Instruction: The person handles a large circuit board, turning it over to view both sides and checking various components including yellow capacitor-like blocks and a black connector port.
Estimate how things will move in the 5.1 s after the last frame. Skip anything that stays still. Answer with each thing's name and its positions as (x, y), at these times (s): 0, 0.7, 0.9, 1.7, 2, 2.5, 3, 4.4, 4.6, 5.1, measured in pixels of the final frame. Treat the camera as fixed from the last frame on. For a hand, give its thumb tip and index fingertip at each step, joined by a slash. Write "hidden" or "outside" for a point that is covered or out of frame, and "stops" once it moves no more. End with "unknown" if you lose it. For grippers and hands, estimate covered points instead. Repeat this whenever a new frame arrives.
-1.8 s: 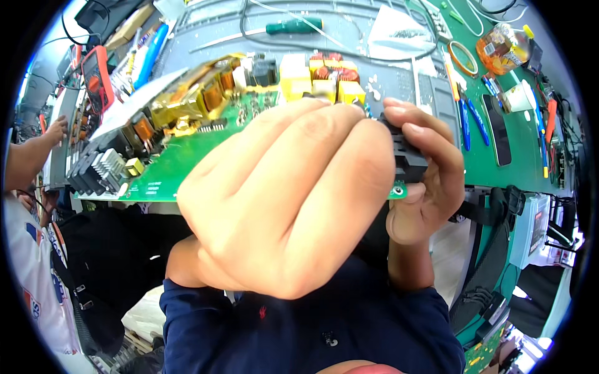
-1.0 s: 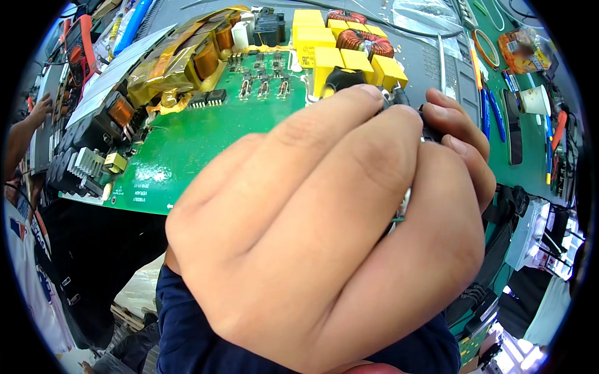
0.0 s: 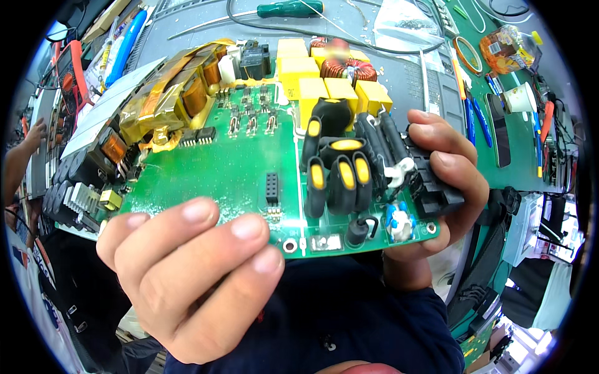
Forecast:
large green circuit board: (232, 129) (284, 14) outside outside outside outside outside outside stops
left hand: (251, 246)/(254, 252) (176, 22)/outside unknown
right hand: (413, 265)/(439, 153) (522, 111)/(478, 21) (454, 3)/outside unknown

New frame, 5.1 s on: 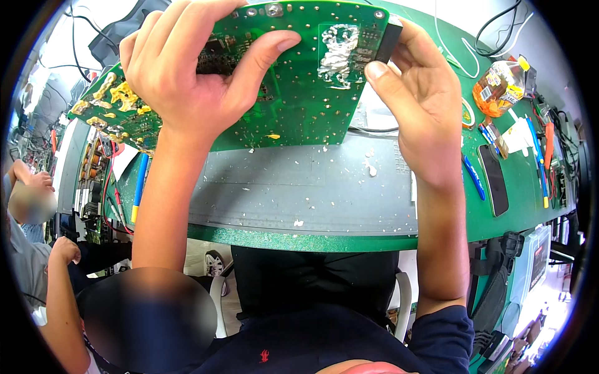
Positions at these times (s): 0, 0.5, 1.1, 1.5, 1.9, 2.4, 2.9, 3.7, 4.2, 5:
large green circuit board: (254, 95) (254, 95) (256, 78) (260, 64) (256, 62) (260, 65) (230, 92) (261, 238) (266, 236) (272, 229)
left hand: (285, 33)/(251, 6) (278, 34)/(249, 5) (281, 13)/outside (280, 12)/outside (280, 10)/outside (277, 12)/outside (265, 66)/(228, 37) (278, 285)/(285, 292) (290, 288)/(287, 290) (335, 295)/(343, 293)
right hand: (375, 67)/(366, 18) (372, 60)/(363, 13) (371, 66)/(376, 19) (345, 86)/(380, 18) (340, 82)/(382, 27) (376, 98)/(388, 32) (404, 84)/(387, 33) (341, 293)/(358, 272) (344, 287)/(354, 271) (354, 264)/(345, 258)

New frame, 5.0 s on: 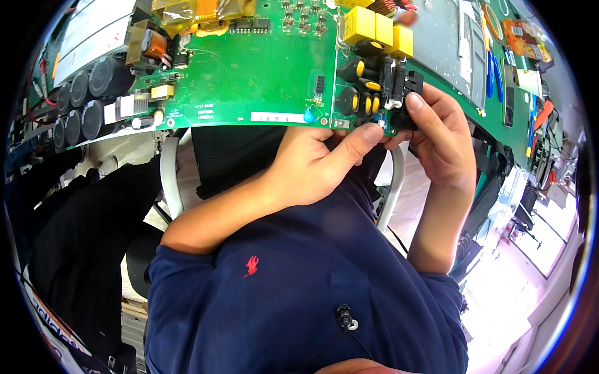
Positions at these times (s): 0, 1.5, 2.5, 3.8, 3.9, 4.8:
large green circuit board: (284, 26) (282, 43) (288, 32) (291, 30) (293, 28) (282, 27)
left hand: (379, 133)/(380, 135) (380, 156)/(383, 160) (379, 149)/(387, 145) (343, 130)/(350, 118) (324, 109)/(337, 102) (363, 142)/(390, 122)
right hand: (413, 92)/(385, 87) (408, 121)/(395, 96) (413, 117)/(391, 97) (476, 57)/(452, 1) (447, 67)/outside (383, 155)/(422, 109)

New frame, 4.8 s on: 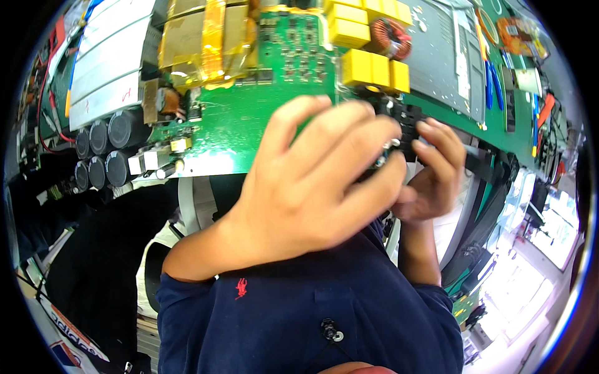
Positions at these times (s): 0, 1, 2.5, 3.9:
large green circuit board: (285, 72) (286, 71) (263, 62) (245, 110)
left hand: (365, 178)/(388, 160) (366, 127)/(392, 119) (377, 154)/(381, 175) (355, 207)/(349, 193)
right hand: (384, 188)/(420, 139) (375, 158)/(401, 144) (398, 117)/(374, 109) (394, 127)/(379, 131)

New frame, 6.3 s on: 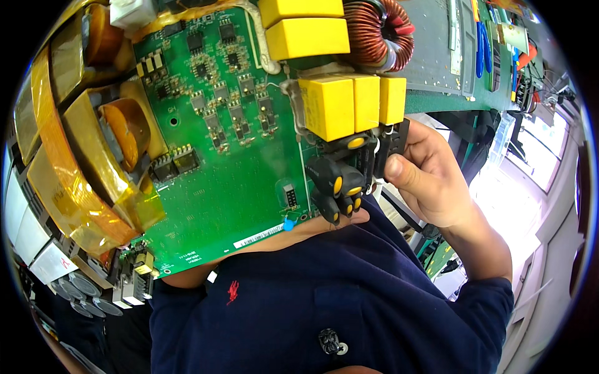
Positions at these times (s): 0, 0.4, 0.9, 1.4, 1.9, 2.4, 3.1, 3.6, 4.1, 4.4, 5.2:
large green circuit board: (214, 140) (211, 137) (203, 121) (204, 107) (202, 103) (195, 116) (197, 128) (188, 140) (184, 127) (190, 111) (185, 119)
left hand: (357, 217)/(352, 193) (364, 214)/(355, 189) (354, 219)/(346, 195) (363, 207)/(354, 166) (370, 203)/(364, 177) (364, 226)/(350, 165) (293, 216)/(325, 136) (282, 224)/(330, 168) (303, 248)/(338, 165) (356, 214)/(360, 185) (347, 210)/(347, 187)
right hand: (385, 158)/(359, 129) (383, 158)/(360, 128) (390, 158)/(364, 130) (402, 147)/(359, 139) (410, 142)/(361, 147) (399, 133)/(353, 139) (390, 154)/(345, 121) (388, 146)/(337, 125) (388, 168)/(347, 123) (390, 175)/(358, 121) (380, 177)/(353, 125)

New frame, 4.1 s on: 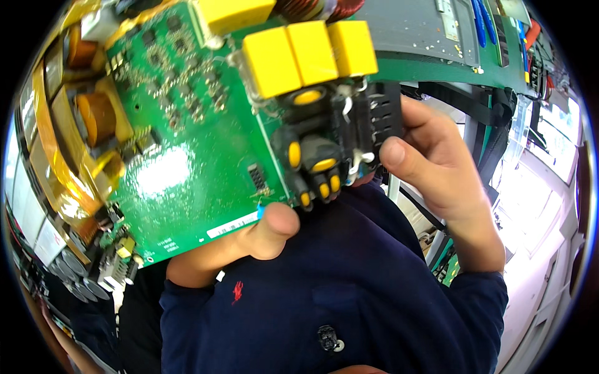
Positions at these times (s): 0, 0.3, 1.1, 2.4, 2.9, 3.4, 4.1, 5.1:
large green circuit board: (171, 120) (180, 105) (176, 114) (179, 161) (181, 174) (183, 166) (176, 159) (177, 165)
left hand: (283, 236)/(340, 153) (351, 201)/(363, 173) (346, 198)/(352, 178) (360, 213)/(363, 186) (363, 224)/(366, 202) unknown
right hand: (386, 146)/(343, 106) (390, 154)/(356, 104) (379, 158)/(350, 109) (369, 150)/(345, 140) (366, 158)/(339, 128) (373, 176)/(339, 122) (376, 201)/(343, 124) (368, 205)/(342, 114)

